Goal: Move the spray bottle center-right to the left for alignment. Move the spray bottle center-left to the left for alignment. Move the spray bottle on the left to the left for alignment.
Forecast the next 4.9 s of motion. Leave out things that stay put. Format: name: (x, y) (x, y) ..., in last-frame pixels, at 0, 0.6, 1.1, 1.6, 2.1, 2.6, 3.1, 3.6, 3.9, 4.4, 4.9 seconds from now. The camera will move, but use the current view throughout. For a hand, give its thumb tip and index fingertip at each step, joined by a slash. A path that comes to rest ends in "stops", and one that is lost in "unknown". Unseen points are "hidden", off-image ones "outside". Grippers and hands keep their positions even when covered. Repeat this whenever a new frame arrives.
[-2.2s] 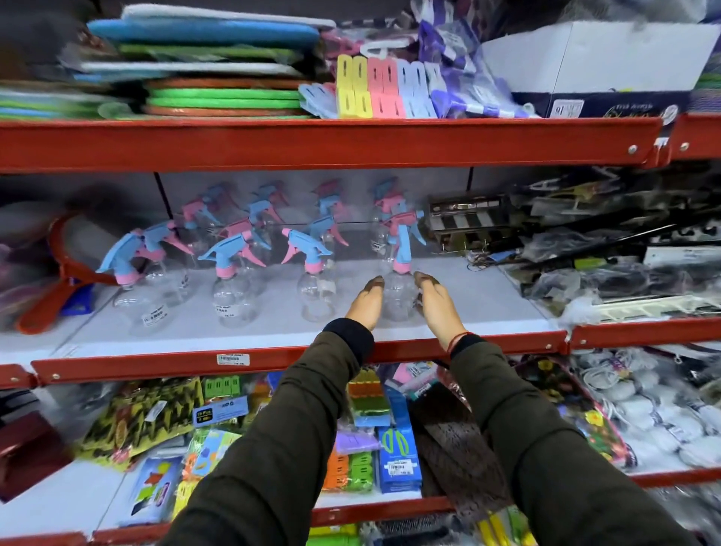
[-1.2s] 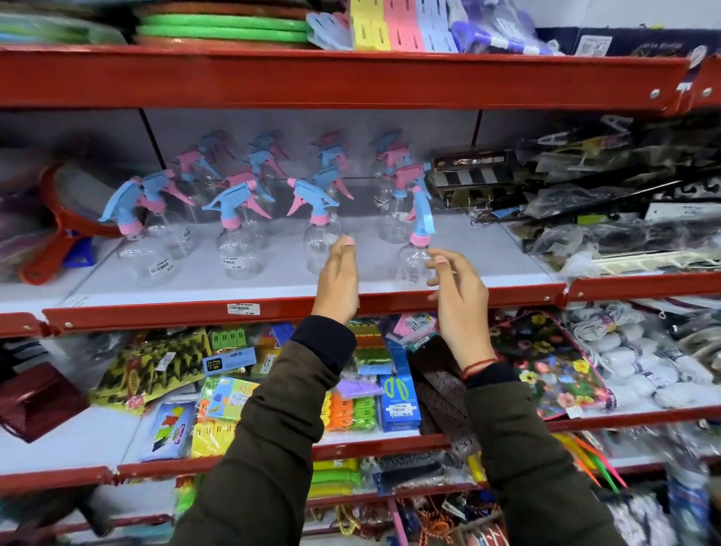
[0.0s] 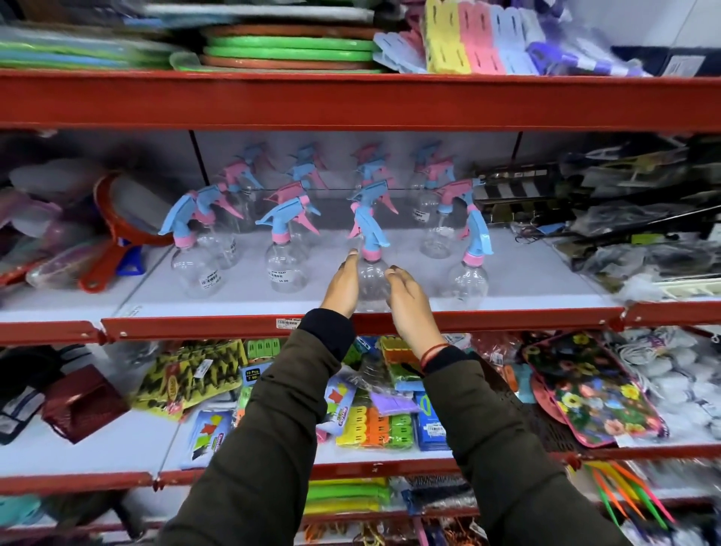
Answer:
clear spray bottle with blue and pink trigger: (283, 247) (283, 247) (283, 247) (278, 263) (269, 268) stops
clear spray bottle with blue and pink trigger: (189, 249) (189, 249) (189, 249) (189, 249) (189, 249) (189, 249) (177, 260) (168, 270) stops
left hand: (353, 251)/(357, 256) (330, 267)/(331, 263) (245, 241)/(254, 245) (242, 247)/(274, 261) (221, 270)/(236, 263) (139, 252)/(150, 249) (141, 255)/(169, 259) (126, 267)/(168, 268) (132, 260)/(169, 264) (141, 274)/(158, 265) (114, 290)/(138, 271)
right hand: (385, 272)/(382, 268) (392, 289)/(393, 270) (299, 260)/(301, 256) (288, 276)/(281, 269) (269, 286)/(274, 274) (180, 264)/(200, 258) (185, 263)/(193, 270) (166, 272)/(175, 270) (174, 285)/(189, 277) (168, 281)/(188, 270) (202, 301)/(217, 280)

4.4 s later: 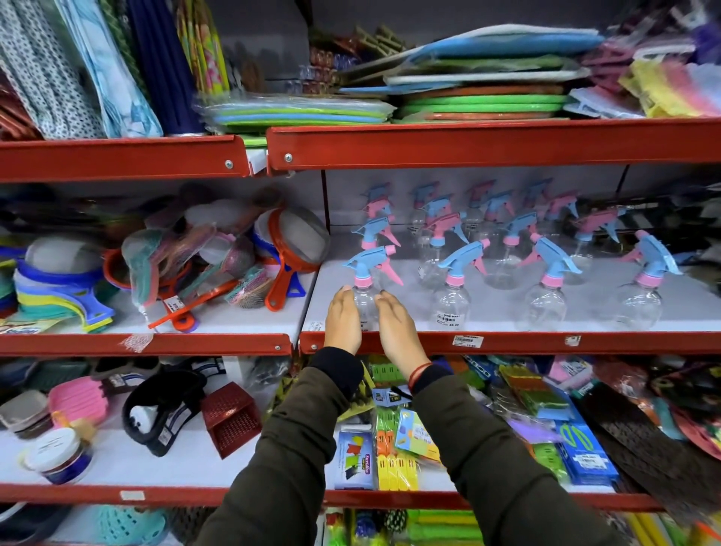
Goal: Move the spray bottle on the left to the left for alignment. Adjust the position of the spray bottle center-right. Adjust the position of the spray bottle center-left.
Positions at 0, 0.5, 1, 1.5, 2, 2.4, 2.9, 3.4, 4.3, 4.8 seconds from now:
left hand: (349, 292)/(348, 286) (355, 302)/(358, 288) (444, 292)/(435, 287) (441, 292)/(433, 286) (438, 292)/(427, 280) (524, 302)/(524, 294) (553, 301)/(528, 294) (548, 296)/(523, 287) (540, 294)/(523, 286) (553, 296)/(528, 287)
right hand: (378, 298)/(378, 290) (431, 313)/(428, 296) (486, 298)/(480, 289) (476, 304)/(469, 296) (494, 303)/(486, 291) (579, 304)/(563, 286) (578, 302)/(562, 294) (583, 293)/(562, 288) (570, 308)/(558, 293) (584, 309)/(571, 293)

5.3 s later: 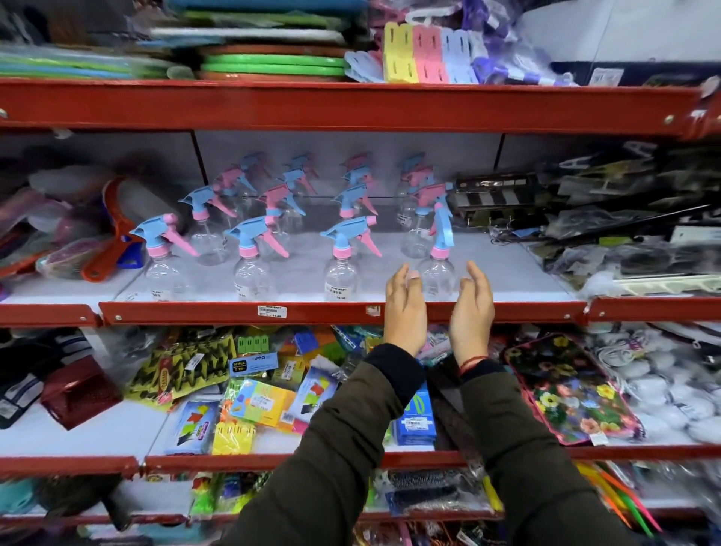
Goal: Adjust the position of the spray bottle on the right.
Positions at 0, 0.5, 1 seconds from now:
left hand: (416, 275)/(410, 263) (433, 256)/(429, 264) (425, 260)/(422, 259)
right hand: (466, 282)/(464, 264) (456, 289)/(451, 275) (458, 278)/(455, 264)

